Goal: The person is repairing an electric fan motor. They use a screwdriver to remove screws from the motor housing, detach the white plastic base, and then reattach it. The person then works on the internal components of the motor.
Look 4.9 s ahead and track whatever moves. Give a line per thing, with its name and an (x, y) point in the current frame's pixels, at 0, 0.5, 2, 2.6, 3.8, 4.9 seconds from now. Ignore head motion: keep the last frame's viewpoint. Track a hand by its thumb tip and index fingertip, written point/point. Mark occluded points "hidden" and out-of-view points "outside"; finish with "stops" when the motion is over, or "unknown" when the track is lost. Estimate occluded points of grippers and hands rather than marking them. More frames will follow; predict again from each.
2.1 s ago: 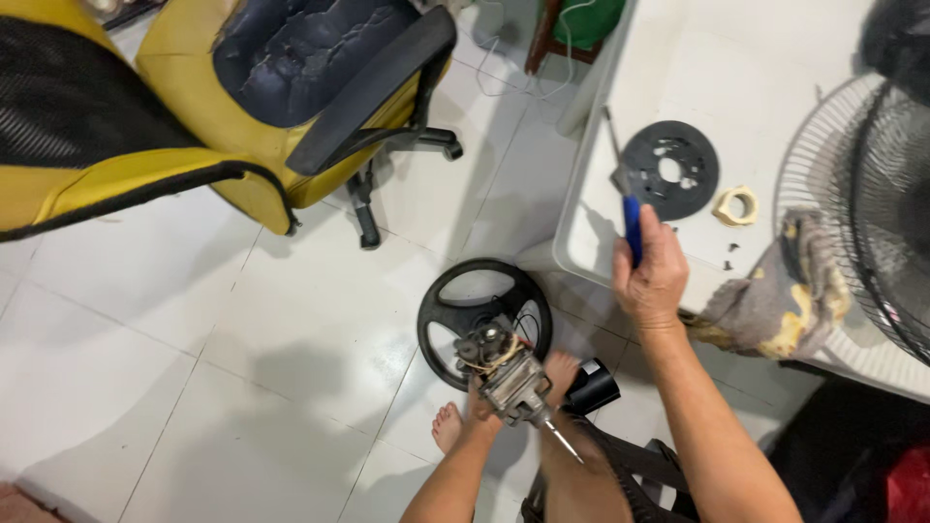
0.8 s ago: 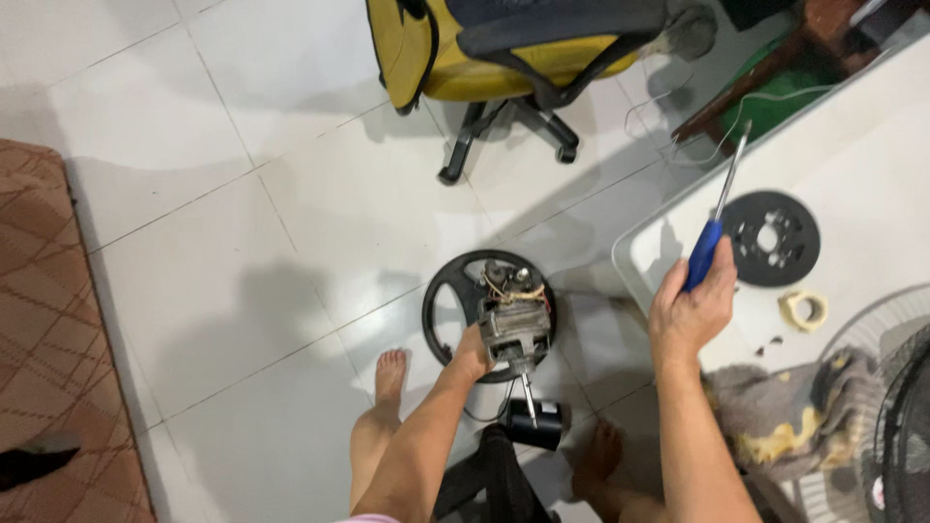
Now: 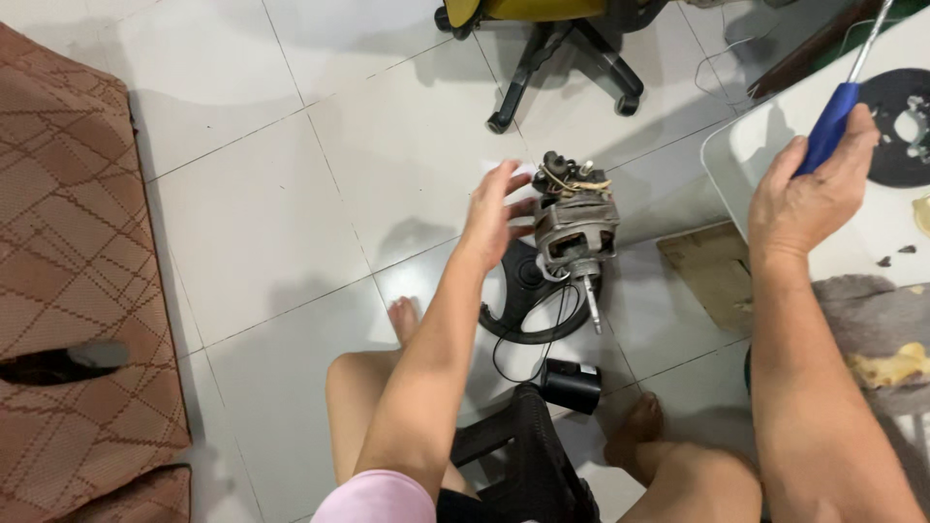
blue-handled screwdriver: (847, 90) (846, 86) (723, 360) (791, 474) (754, 503) (727, 476)
fan motor on its stand: (575, 225) (585, 229) (582, 405) (580, 413) (580, 413) (587, 407)
left hand: (508, 174)/(516, 170) (602, 233)/(561, 166) (589, 472)/(557, 352) (586, 485)/(553, 361) (589, 488)/(550, 359) (597, 482)/(557, 356)
right hand: (802, 164)/(851, 119) (807, 152)/(852, 114) (757, 422)/(779, 373) outside/(892, 501) outside (760, 521)/(790, 487)

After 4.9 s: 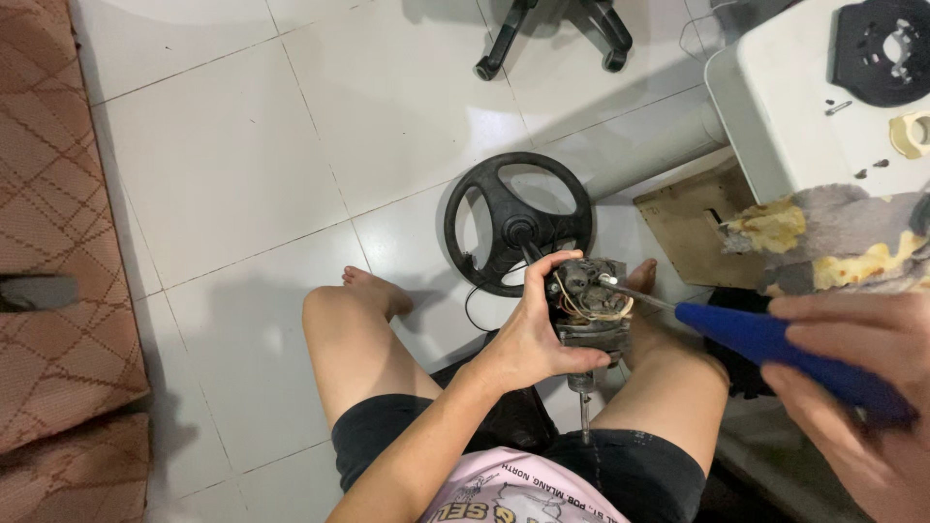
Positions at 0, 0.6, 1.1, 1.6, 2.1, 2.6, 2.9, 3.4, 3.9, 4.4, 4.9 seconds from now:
blue-handled screwdriver: (741, 331) (726, 319) (758, 291) (735, 315) (740, 297) (746, 271) (754, 278) (742, 293) (759, 287) (756, 263) (758, 296)
fan motor on its stand: (589, 317) (585, 310) (589, 310) (589, 311) (587, 306) (588, 298) (588, 298) (580, 287) (588, 292) stops
left hand: (606, 366)/(570, 252) (599, 353)/(566, 243) (607, 354)/(571, 245) (603, 353)/(572, 245) (603, 347)/(568, 240) (604, 341)/(566, 236) (604, 339)/(564, 234) (596, 323)/(551, 226) (604, 332)/(561, 230) stops
right hand: (771, 364)/(801, 331) (761, 351)/(786, 320) (818, 315)/(883, 268) (802, 297)/(837, 316) (776, 325)/(842, 274) (828, 302)/(884, 246) (840, 293)/(887, 269) (785, 280)/(842, 278) (811, 291)/(879, 278) (837, 287)/(898, 260) (804, 283)/(891, 282)

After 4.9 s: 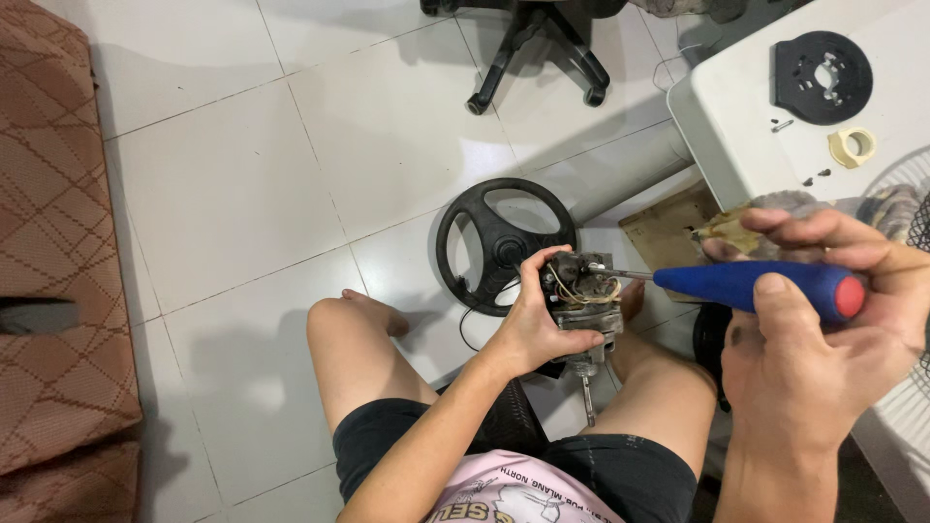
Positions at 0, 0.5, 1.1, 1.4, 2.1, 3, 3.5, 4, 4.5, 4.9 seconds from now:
blue-handled screwdriver: (724, 283) (722, 252) (718, 254) (724, 244) (743, 285) (738, 275) (730, 264) (717, 263) (717, 283) (722, 284)
left hand: (601, 342)/(559, 247) (602, 341)/(560, 247) (603, 339)/(561, 245) (603, 336)/(560, 243) (607, 333)/(564, 241) stops
right hand: (760, 270)/(828, 265) (782, 276)/(846, 245) (758, 263)/(832, 237) (777, 262)/(826, 231) (817, 266)/(860, 270) (792, 263)/(828, 249) (761, 280)/(833, 224) (752, 285)/(827, 209) (747, 297)/(804, 230) (734, 288)/(827, 268)

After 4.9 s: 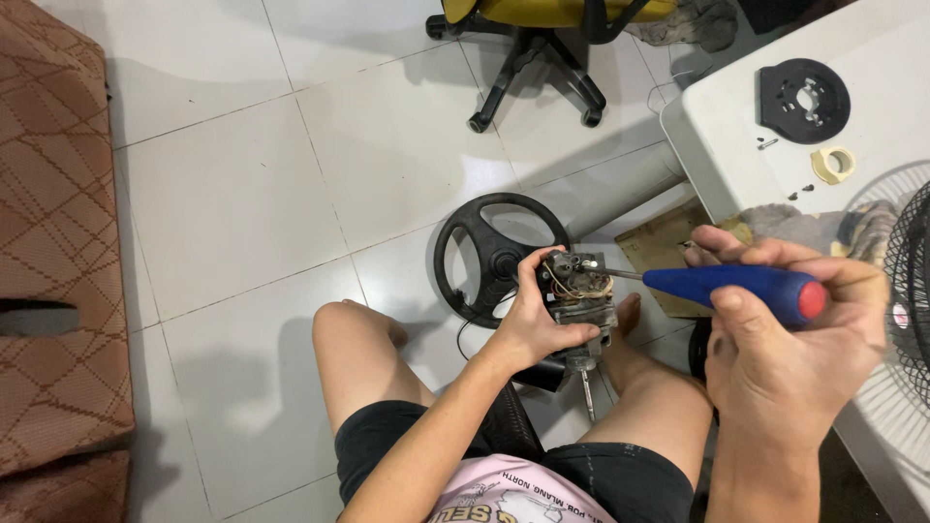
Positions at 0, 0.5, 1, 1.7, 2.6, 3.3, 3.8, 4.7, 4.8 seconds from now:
blue-handled screwdriver: (705, 285) (695, 259) (712, 267) (703, 279) (670, 309) (690, 312) (671, 328) (608, 385) (600, 389)
fan motor on its stand: (580, 304) (582, 303) (583, 304) (582, 306) (583, 308) (581, 311) (575, 313) (562, 304) (556, 308)
left hand: (598, 335)/(555, 250) (598, 336)/(558, 251) (600, 335)/(558, 249) (598, 338)/(558, 251) (603, 340)/(561, 251) (607, 344)/(565, 254) (586, 343)/(560, 255) (554, 279)/(552, 258) (551, 285)/(553, 261)
right hand: (715, 287)/(797, 270) (740, 272)/(804, 225) (788, 289)/(798, 256) (788, 284)/(769, 284) (601, 284)/(609, 265) (593, 278)/(599, 270) (631, 323)/(635, 321) (570, 376)/(578, 365) (561, 378)/(568, 367)

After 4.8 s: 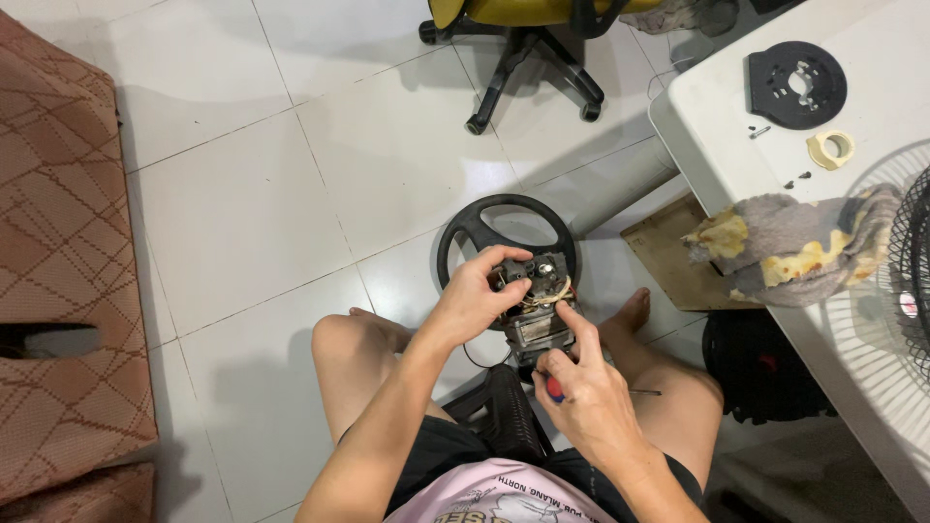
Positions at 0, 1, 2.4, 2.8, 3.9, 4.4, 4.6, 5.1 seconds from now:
blue-handled screwdriver: (578, 389) (577, 396) (593, 386) (598, 384) (602, 381) (564, 329) (578, 298) (574, 264)
fan motor on its stand: (533, 309) (536, 311) (536, 300) (538, 297) (541, 294) (545, 261) (553, 235) (541, 217)
left hand: (528, 286)/(530, 262) (528, 289)/(526, 263) (530, 272)/(532, 250) (533, 269)/(532, 250) (547, 252)/(543, 240) (513, 242)/(522, 210) (523, 223)/(526, 199) (516, 194)/(506, 194)
right hand: (540, 379)/(545, 368) (533, 386)/(541, 374) (537, 371)/(543, 358) (536, 371)/(542, 359) (540, 366)/(547, 353) (549, 327)/(556, 318) (562, 300)/(567, 289) (557, 267)/(562, 259)

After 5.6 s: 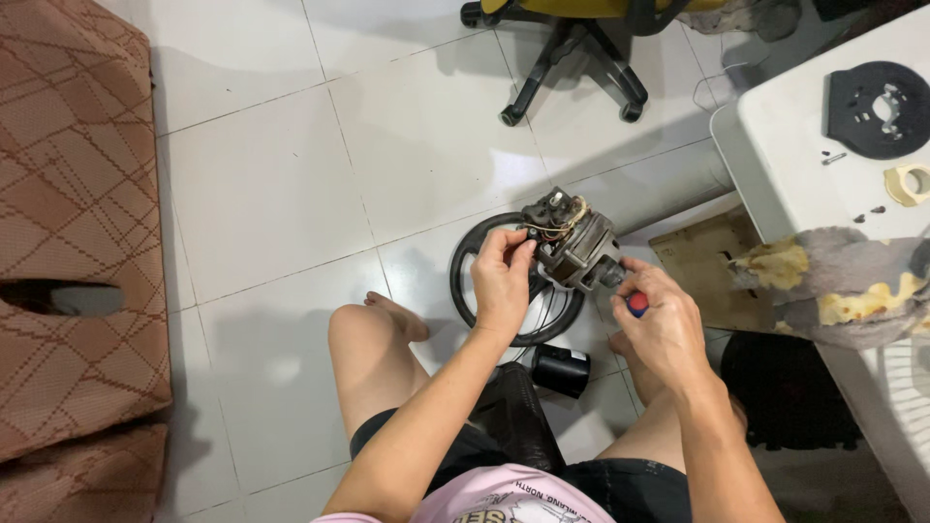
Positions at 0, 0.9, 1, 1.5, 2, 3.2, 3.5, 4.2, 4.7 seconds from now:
blue-handled screwdriver: (636, 304) (627, 307) (625, 307) (621, 322) (621, 327) (608, 358) (611, 404) (596, 440) (616, 450)
fan motor on its stand: (574, 241) (552, 234) (553, 233) (561, 228) (563, 230) (575, 231) (561, 257) (549, 335) (546, 335)
left hand: (531, 243)/(527, 239) (517, 235)/(496, 219) (517, 228)/(502, 200) (511, 218)/(515, 215) (528, 214)/(525, 215) (564, 171)/(554, 175) (541, 203)/(538, 201) (525, 293)/(523, 280) (519, 301)/(517, 284)
right hand: (616, 304)/(623, 292) (611, 307)/(617, 299) (611, 308)/(617, 301) (604, 325)/(612, 317) (603, 329)/(611, 321) (582, 343)/(588, 330) (564, 381)/(568, 368) (567, 440)/(573, 429) (565, 439)/(569, 425)

